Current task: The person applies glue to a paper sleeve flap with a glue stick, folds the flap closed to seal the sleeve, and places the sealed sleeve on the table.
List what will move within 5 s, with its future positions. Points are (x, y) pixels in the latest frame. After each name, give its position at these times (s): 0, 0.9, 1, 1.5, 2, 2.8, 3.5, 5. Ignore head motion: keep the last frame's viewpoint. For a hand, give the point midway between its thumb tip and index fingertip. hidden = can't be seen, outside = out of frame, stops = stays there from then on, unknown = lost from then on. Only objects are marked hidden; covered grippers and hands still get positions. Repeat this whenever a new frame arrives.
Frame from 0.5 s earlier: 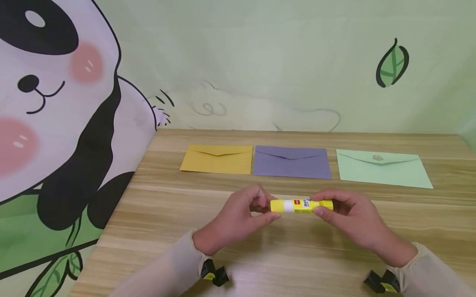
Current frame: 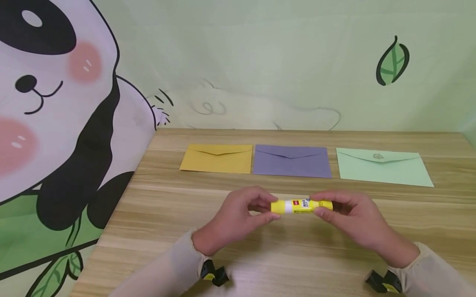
yellow glue stick: (301, 206) (299, 209) (299, 209) (299, 209) (298, 209) (296, 207) (284, 212) (177, 188)
left hand: (272, 206) (271, 208) (271, 208) (272, 208) (272, 208) (272, 206) (263, 207) (178, 176)
right hand: (304, 200) (301, 202) (300, 203) (299, 203) (298, 204) (294, 203) (285, 208) (305, 204)

